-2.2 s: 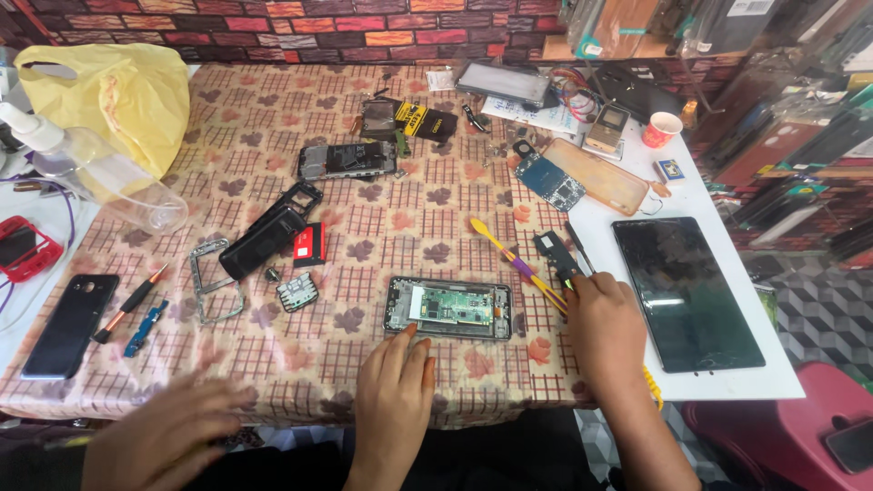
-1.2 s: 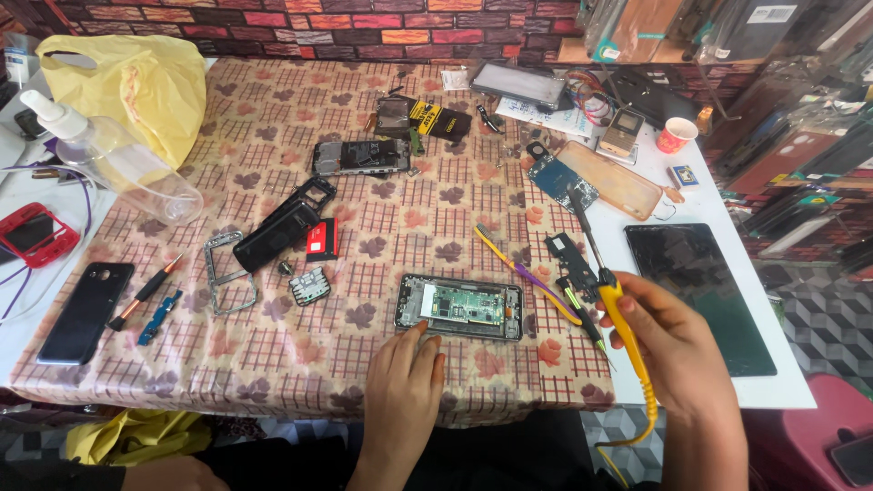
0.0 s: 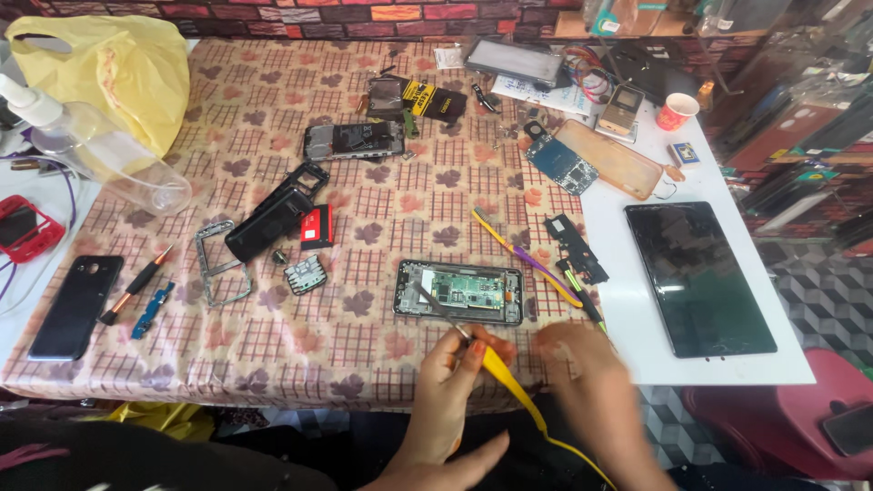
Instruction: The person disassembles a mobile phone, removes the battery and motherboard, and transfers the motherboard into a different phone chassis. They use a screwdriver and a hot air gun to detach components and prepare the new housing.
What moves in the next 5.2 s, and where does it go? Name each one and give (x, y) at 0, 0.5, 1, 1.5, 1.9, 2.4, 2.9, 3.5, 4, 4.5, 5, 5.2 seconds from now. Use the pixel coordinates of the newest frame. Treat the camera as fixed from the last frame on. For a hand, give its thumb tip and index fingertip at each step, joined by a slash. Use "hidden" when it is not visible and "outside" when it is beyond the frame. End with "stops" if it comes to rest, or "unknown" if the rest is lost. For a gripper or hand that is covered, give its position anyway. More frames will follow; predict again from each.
yellow soldering iron: (488, 357) (479, 361) (489, 355) (496, 351) (520, 331) (539, 343) (544, 335) (503, 347) (480, 333) (516, 353) (566, 326) (547, 316)
left hand: (478, 342)/(493, 339) (471, 342)/(485, 345) (480, 339)/(490, 332) (485, 353)/(487, 317) (445, 364)/(444, 339) (409, 334)/(404, 315) (412, 331)/(405, 316) (516, 385)/(505, 366) (484, 347)/(497, 347) (516, 370)/(533, 373) (414, 348)/(418, 339) (400, 331)/(402, 322)
right hand: (545, 347)/(551, 326) (589, 307)/(598, 293) (524, 394)/(513, 360) (530, 393)/(498, 373) (546, 375)/(522, 356) (568, 377)/(568, 346) (573, 370)/(569, 345) (527, 385)/(524, 351) (550, 408)/(529, 389) (540, 406)/(545, 378) (617, 350)/(613, 333) (614, 341)/(596, 322)

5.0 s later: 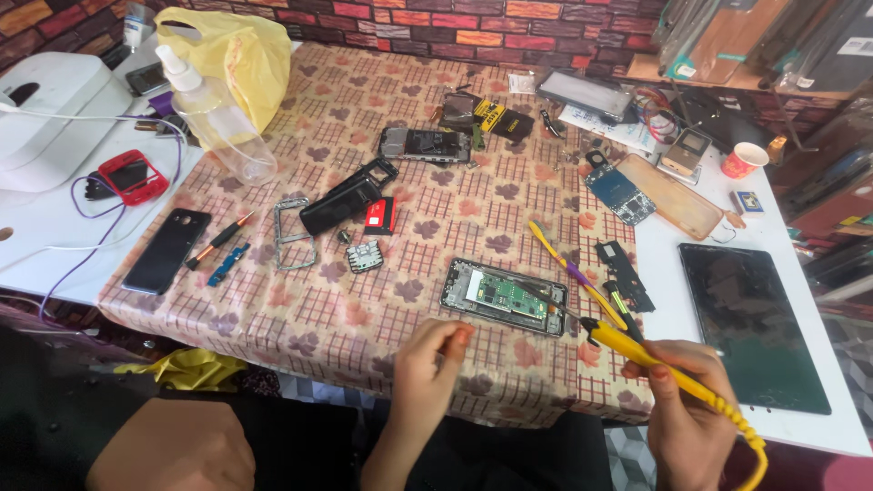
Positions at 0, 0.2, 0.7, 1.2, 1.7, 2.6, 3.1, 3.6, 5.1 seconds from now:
yellow soldering iron: (611, 338) (592, 327) (592, 334) (620, 359) (751, 393) (715, 386) (583, 361) (574, 361) (552, 366)
green and black screwdriver: (628, 318) (628, 318) (628, 318) (628, 318) (628, 318) (515, 300) (415, 293) (411, 291) (446, 272)
left hand: (463, 335)/(467, 329) (452, 318)/(455, 311) (457, 321)/(457, 310) (461, 323)/(461, 313) (605, 289)/(615, 275) (479, 289)/(480, 275) (382, 304)/(373, 288) (379, 299)/(370, 285) (421, 277)/(441, 263)
right hand: (660, 367)/(658, 351) (658, 358)/(640, 339) (680, 374)/(648, 349) (735, 410)/(685, 384) outside/(798, 447) (839, 482)/(772, 441) (637, 403)/(632, 387) (622, 405)/(622, 393) (582, 425)/(590, 407)

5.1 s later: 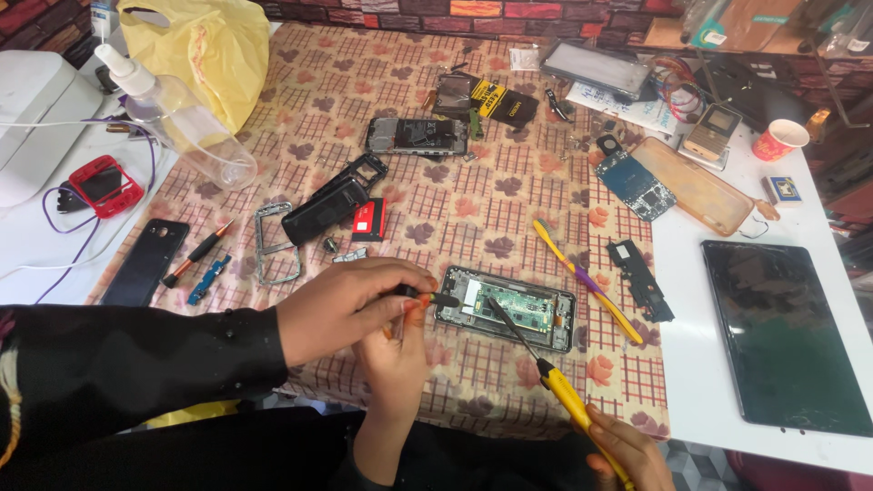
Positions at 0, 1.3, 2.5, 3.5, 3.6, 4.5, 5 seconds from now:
yellow soldering iron: (558, 385) (556, 385) (554, 384) (608, 403) (607, 406) (578, 414) (580, 418)
green and black screwdriver: (432, 297) (455, 304) stops
left hand: (402, 306)/(425, 288) (456, 309)/(431, 292) (446, 309)/(423, 290) stops
right hand: (591, 453)/(599, 432) (587, 453)/(597, 433) (588, 450)/(597, 434) (636, 481)/(651, 465) (634, 487)/(648, 469) (606, 483)/(618, 466) outside/(616, 471)

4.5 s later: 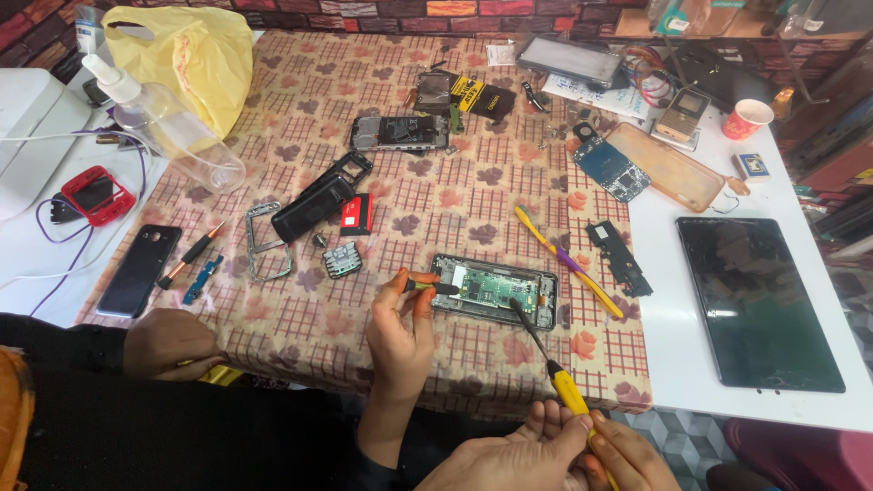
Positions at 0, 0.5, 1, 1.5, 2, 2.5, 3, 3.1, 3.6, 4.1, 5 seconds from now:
yellow soldering iron: (565, 386) (567, 390) (562, 388) (562, 387) (562, 385) (562, 387) (566, 387) (563, 385) (561, 387) (563, 390) (553, 369)
right hand: (593, 449)/(604, 432) (590, 457)/(602, 437) (597, 450)/(595, 431) (591, 438)/(588, 422) (592, 435)/(585, 419) (595, 447)/(603, 433) (590, 453)/(601, 437) (585, 454)/(597, 438) (582, 455)/(593, 439) (586, 458)/(595, 441) (572, 435)/(588, 422)

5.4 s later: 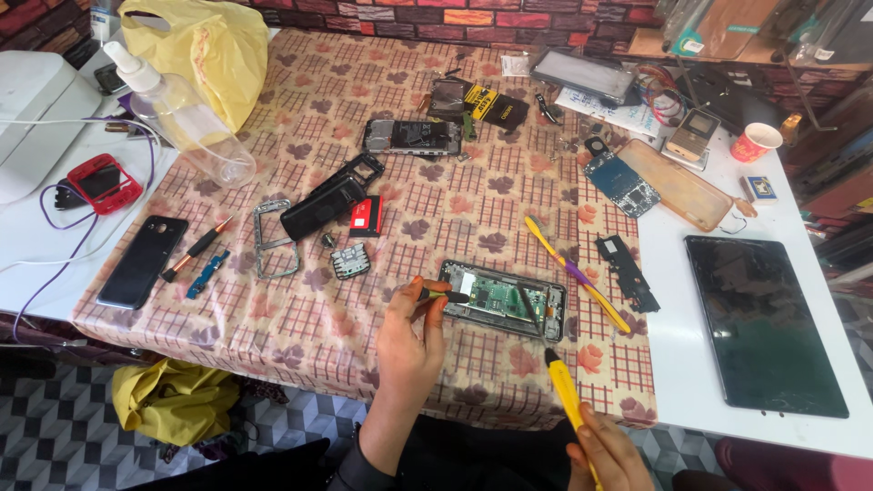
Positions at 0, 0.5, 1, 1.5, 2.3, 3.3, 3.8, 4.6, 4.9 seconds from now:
green and black screwdriver: (446, 296) (446, 297) (457, 295) (471, 294) stops
left hand: (439, 303)/(419, 280) (440, 303)/(419, 281) (452, 303)/(433, 278) (467, 300)/(454, 284) stops
right hand: (567, 440)/(583, 424) (557, 438)/(572, 425) (560, 442)/(576, 430) (566, 441)/(581, 429) (557, 443)/(570, 435) (554, 438)/(568, 429) (553, 440)/(566, 431) (560, 444)/(573, 434) (558, 443)/(571, 436)

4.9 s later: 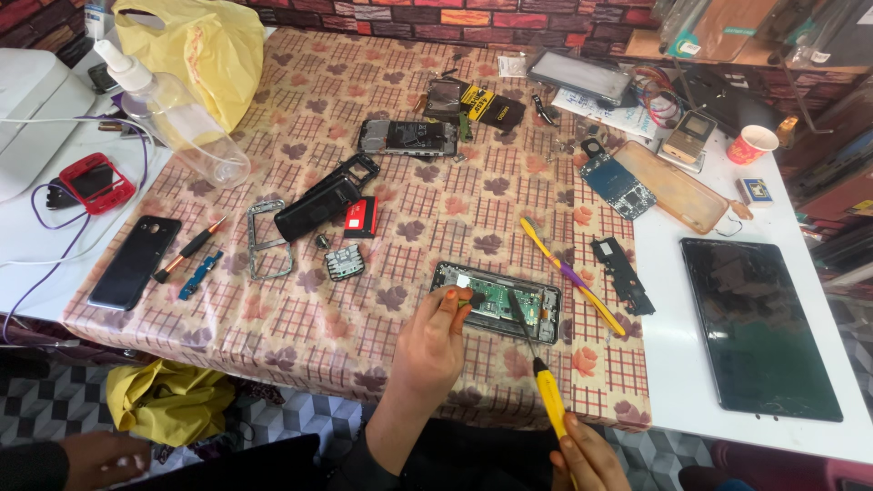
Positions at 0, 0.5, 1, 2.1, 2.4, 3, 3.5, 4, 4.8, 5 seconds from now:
yellow soldering iron: (547, 385) (550, 383) (605, 354) (604, 286) (597, 274) (594, 279) (601, 281) (610, 280) (601, 241) (591, 236)
green and black screwdriver: (468, 300) (468, 300) (467, 300) (462, 298) (463, 296) (464, 295) (465, 296) (453, 303) (494, 249) (437, 204)
left hand: (465, 306)/(454, 288) (467, 305)/(454, 289) (466, 304)/(452, 292) (463, 302)/(444, 287) (460, 302)/(444, 285) (458, 304)/(444, 279) (462, 305)/(445, 281) (491, 334)/(515, 307) (490, 260)/(506, 229) (450, 218)/(452, 188)
right hand: (554, 444)/(566, 437) (557, 445)/(572, 437) (668, 407)/(669, 396) (636, 272)/(651, 264) (626, 252)/(636, 256) (630, 261)/(642, 262) (636, 260)/(645, 265) (648, 264)/(658, 263) (630, 223)/(644, 224) (616, 214)/(633, 217)

